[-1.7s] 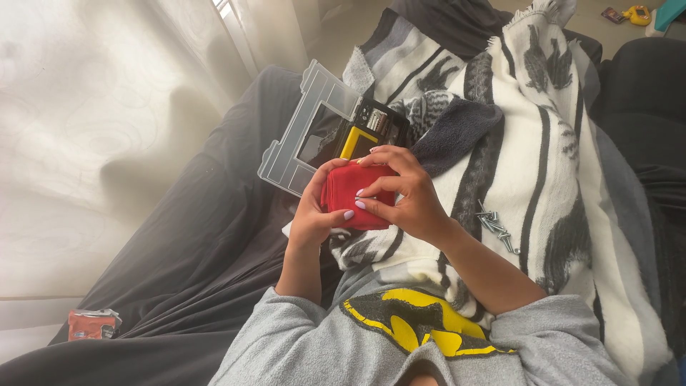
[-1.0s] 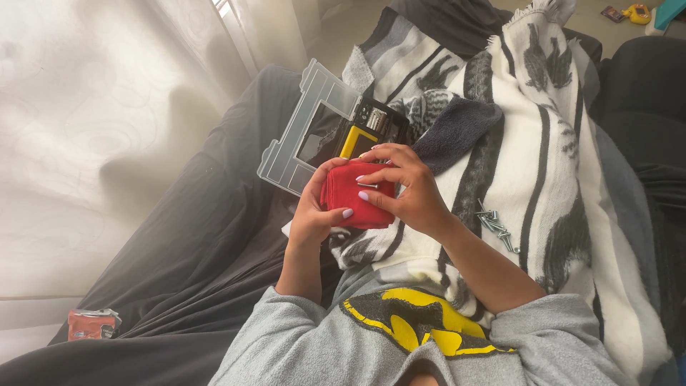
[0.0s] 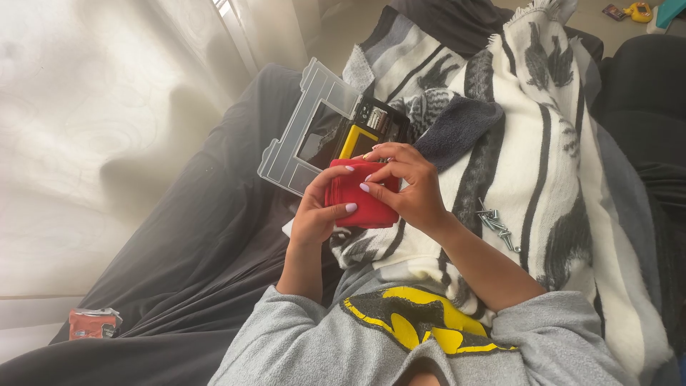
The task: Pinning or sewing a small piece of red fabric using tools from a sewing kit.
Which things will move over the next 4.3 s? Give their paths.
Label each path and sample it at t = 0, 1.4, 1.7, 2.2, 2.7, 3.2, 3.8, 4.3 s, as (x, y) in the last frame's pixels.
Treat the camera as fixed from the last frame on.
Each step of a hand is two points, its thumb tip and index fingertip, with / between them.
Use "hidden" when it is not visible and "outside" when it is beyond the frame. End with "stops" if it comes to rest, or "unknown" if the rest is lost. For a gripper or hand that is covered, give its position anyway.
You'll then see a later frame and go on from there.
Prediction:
right hand: (367, 187)/(373, 183) (371, 189)/(370, 178) (365, 203)/(365, 191) (373, 182)/(371, 176) (363, 204)/(363, 192) (365, 200)/(368, 190) (368, 194)/(363, 185) (365, 201)/(367, 195)

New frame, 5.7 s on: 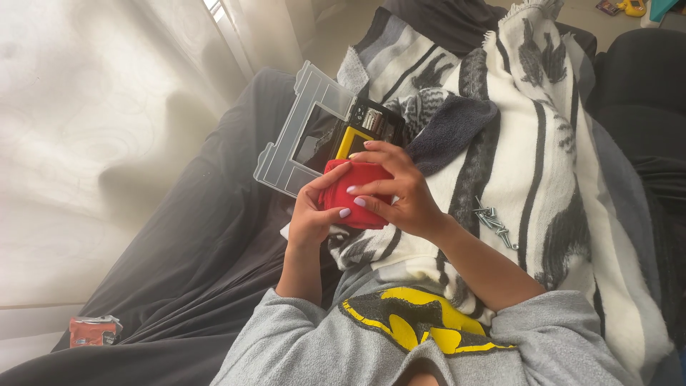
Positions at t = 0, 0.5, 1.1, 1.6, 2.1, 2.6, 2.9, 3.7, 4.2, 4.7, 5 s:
right hand: (358, 203)/(352, 193) (364, 196)/(358, 179) (362, 196)/(358, 190) (365, 199)/(357, 189) (364, 197)/(357, 187) (363, 199)/(357, 191) (360, 206)/(355, 200) (362, 196)/(355, 189) (369, 190)/(366, 179) (371, 190)/(358, 187) (365, 200)/(356, 193)

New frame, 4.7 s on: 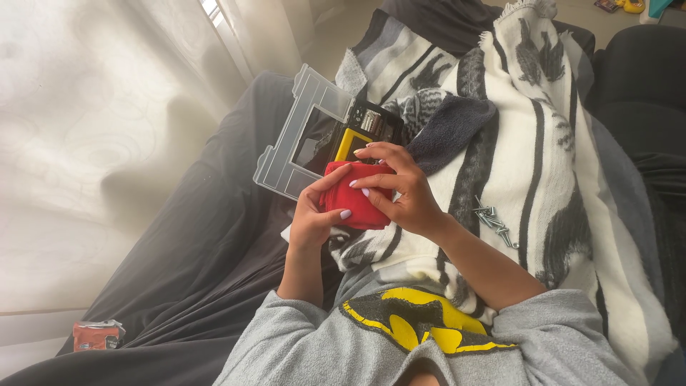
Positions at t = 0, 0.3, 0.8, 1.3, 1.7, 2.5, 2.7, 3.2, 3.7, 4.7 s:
right hand: (369, 191)/(356, 187) (363, 201)/(354, 194) (368, 200)/(357, 191) (364, 196)/(357, 173) (366, 186)/(367, 181) (367, 191)/(365, 179) (364, 199)/(360, 191) (362, 204)/(356, 197) (367, 192)/(358, 185) (365, 200)/(357, 193)

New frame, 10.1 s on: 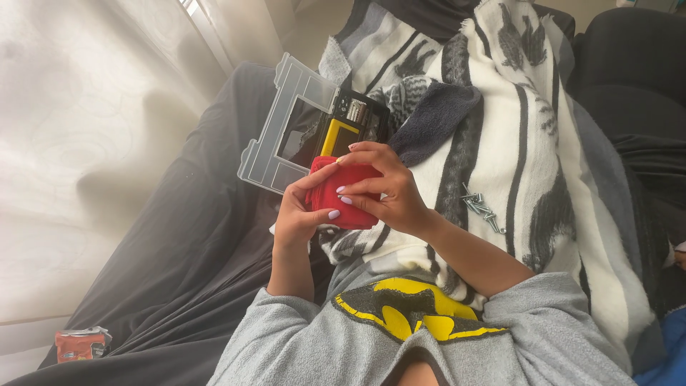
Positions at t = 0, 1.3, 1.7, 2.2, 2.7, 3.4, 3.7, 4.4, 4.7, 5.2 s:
folded red cloth: (344, 193) (346, 193) (344, 193) (347, 193) (347, 194) (271, 153) (273, 155) (272, 154) (273, 155) (303, 164)
left hand: (336, 215)/(337, 166) (339, 215)/(339, 168) (335, 213)/(337, 167) (340, 214)/(340, 167) (339, 216)/(341, 169) (267, 177)/(247, 130) (268, 180)/(249, 138) (267, 180)/(249, 139) (268, 180)/(251, 139) (292, 187)/(279, 142)
right hand: (346, 201)/(343, 194) (348, 195)/(343, 179) (353, 202)/(343, 196) (350, 198)/(346, 191) (350, 202)/(345, 198) (346, 190)/(345, 184) (318, 188)/(318, 180) (323, 195)/(326, 192) (330, 198)/(327, 186) (466, 192)/(469, 177)

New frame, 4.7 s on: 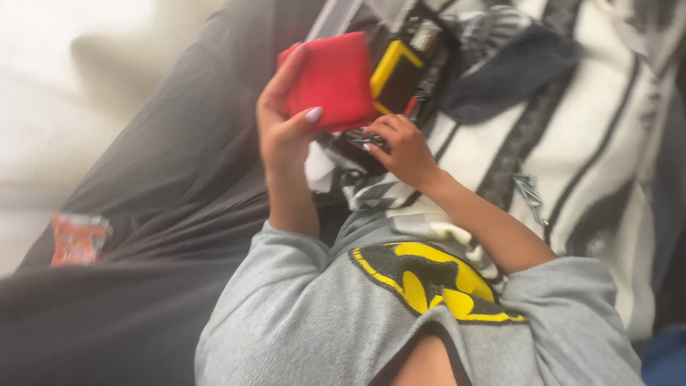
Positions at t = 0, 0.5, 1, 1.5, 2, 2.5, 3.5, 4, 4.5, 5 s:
folded red cloth: (328, 83) (357, 102) (358, 106) (362, 108) (364, 117) (383, 141) (404, 158) (405, 162) (409, 168) (421, 171)
small silver screw: hidden hidden hidden hidden (517, 161) (423, 112) (417, 142) (413, 149) (425, 153) (439, 158)
left hand: (315, 113)/(304, 55) (341, 127)/(335, 67) (342, 130)/(339, 70) (349, 133)/(344, 75) (351, 140)/(350, 83) (370, 163)/(379, 106) (392, 180)/(407, 124) (391, 185)/(407, 128) (394, 192)/(412, 133) (405, 194)/(426, 137)
right hand: (370, 148)/(370, 134) (516, 177)/(526, 162) (510, 189)/(518, 186) (509, 189)/(509, 179) (521, 163)/(526, 154) (422, 127)/(423, 86) (416, 145)/(425, 139) (416, 153)/(418, 144) (422, 158)/(430, 147) (435, 165)/(442, 156)

